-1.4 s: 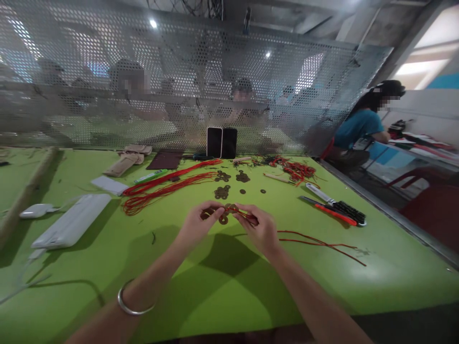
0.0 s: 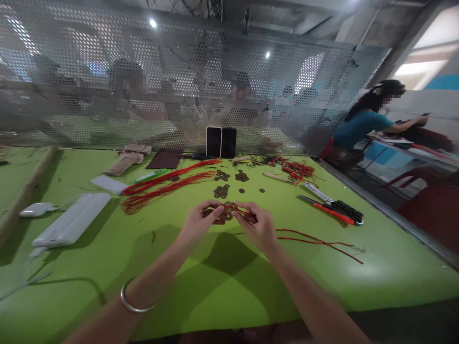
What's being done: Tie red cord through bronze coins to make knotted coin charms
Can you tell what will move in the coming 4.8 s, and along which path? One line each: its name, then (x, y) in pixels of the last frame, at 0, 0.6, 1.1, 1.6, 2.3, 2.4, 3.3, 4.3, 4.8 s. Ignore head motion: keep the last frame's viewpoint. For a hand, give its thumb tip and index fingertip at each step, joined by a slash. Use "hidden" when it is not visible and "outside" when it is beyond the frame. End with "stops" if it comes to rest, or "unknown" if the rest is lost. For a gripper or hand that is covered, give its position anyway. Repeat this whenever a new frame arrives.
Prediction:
bronze coin charm on red cord: (226, 211) (226, 211) (222, 211) (206, 198) (198, 194) (200, 196) (208, 200) (211, 201) (218, 205)
left hand: (226, 208)/(225, 208) (225, 209)/(225, 209) (224, 210)/(224, 207) (205, 194)/(204, 192) (200, 191)/(199, 189) (203, 193)/(203, 191) (207, 197)/(208, 193) (209, 197)/(210, 193) (216, 203)/(217, 201)
right hand: (235, 216)/(233, 206) (234, 215)/(233, 206) (234, 214)/(231, 210) (274, 191)/(270, 187) (294, 194)/(295, 186) (263, 198)/(263, 189) (216, 211)/(210, 205) (234, 205)/(225, 201) (219, 208)/(220, 206)

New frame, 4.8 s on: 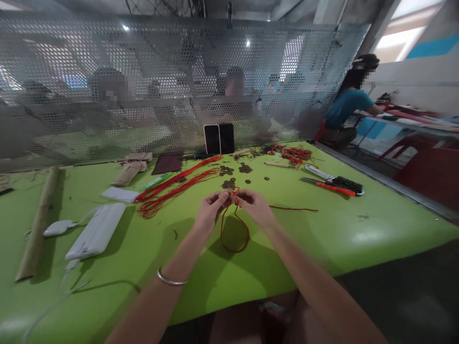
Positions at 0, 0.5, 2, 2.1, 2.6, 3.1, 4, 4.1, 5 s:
bronze coin charm on red cord: (231, 196) (227, 194) (232, 225) (232, 223) (232, 219) (232, 221) (235, 218) (235, 218) (240, 216)
left hand: (229, 194)/(229, 192) (226, 192)/(225, 190) (226, 232)/(237, 231) (227, 233)/(236, 230) (236, 225)/(240, 223) (239, 224)/(238, 227) (236, 218)/(238, 221) (237, 218)/(238, 221) (235, 223)/(242, 224)
right hand: (233, 198)/(232, 197) (265, 178)/(265, 180) unknown

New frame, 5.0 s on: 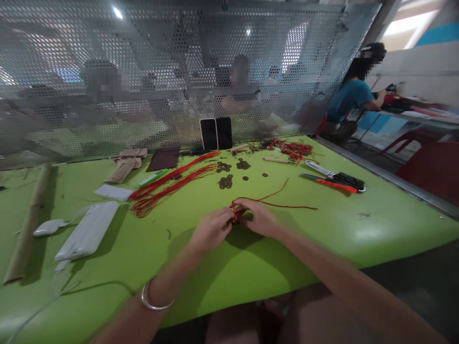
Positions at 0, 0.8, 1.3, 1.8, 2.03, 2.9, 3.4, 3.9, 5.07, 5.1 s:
left hand: (230, 222)/(237, 224) (234, 223)/(240, 224) (232, 221)/(235, 225) (231, 222)/(236, 225) (230, 222)/(235, 225) (226, 220)/(231, 221) (226, 219)/(231, 221) (226, 216)/(231, 218) (221, 215)/(225, 217) (222, 215)/(225, 217)
right hand: (239, 218)/(230, 207) (240, 223)/(233, 209) (248, 214)/(245, 214) (249, 212)/(247, 211) (246, 209)/(245, 208) (245, 212)/(240, 208) (241, 202)/(240, 205) (245, 208)/(250, 206) (261, 194)/(260, 192) (262, 194)/(260, 192)

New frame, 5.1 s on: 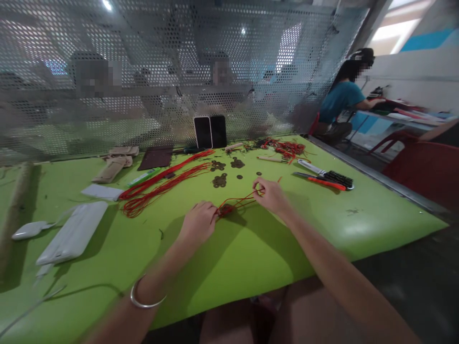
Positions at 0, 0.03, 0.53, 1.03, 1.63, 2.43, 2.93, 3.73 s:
bronze coin charm on red cord: (226, 209) (226, 209) (220, 209) (214, 208) (213, 210) (219, 215) (220, 215) (216, 218)
left hand: (215, 214)/(219, 216) (216, 214)/(219, 216) (212, 213)/(216, 215) (204, 211)/(210, 214) (201, 211)/(207, 212) (209, 214)/(214, 214) (209, 213)/(214, 214) (208, 201)/(211, 211)
right hand: (255, 192)/(254, 190) (256, 193)/(254, 191) (261, 182)/(257, 187) (265, 182)/(277, 189) (266, 185)/(273, 191) (229, 206)/(227, 206) (231, 209)/(229, 206) (226, 213)/(221, 208)

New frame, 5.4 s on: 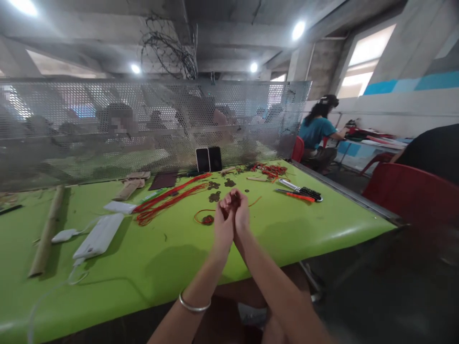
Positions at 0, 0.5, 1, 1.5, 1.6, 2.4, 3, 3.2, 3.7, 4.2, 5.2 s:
bronze coin charm on red cord: (208, 220) (208, 220) (208, 220) (208, 220) (208, 220) (208, 220) (207, 220) (205, 217) (195, 214) (199, 215) (208, 215)
left hand: (236, 204)/(231, 199) (229, 197)/(228, 185) (222, 206)/(228, 195) (201, 225)/(204, 223) (199, 228)/(204, 225) (201, 227)/(206, 221) (194, 222)/(199, 225) (193, 221)/(196, 223) (184, 217)/(185, 220) (195, 219)/(202, 216) (205, 224)/(207, 220)

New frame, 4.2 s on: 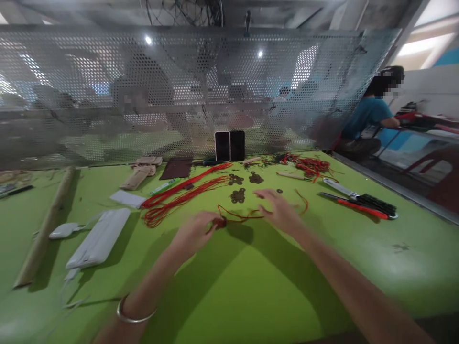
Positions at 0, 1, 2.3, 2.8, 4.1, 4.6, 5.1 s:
bronze coin charm on red cord: (220, 223) (231, 222) (227, 225) (229, 226) (232, 226) (237, 227) (241, 221)
left hand: (215, 226)/(223, 222) (227, 233)/(229, 228) (227, 220)/(230, 225) (229, 225)/(229, 225) (230, 227)/(226, 231) (226, 228)/(223, 232) (230, 229)/(228, 232)
right hand: (260, 205)/(255, 194) (240, 220)/(228, 212) (231, 230)/(230, 228) (232, 231)/(230, 234) (234, 231)/(238, 228) (247, 223)/(248, 222) (254, 214)/(251, 212)

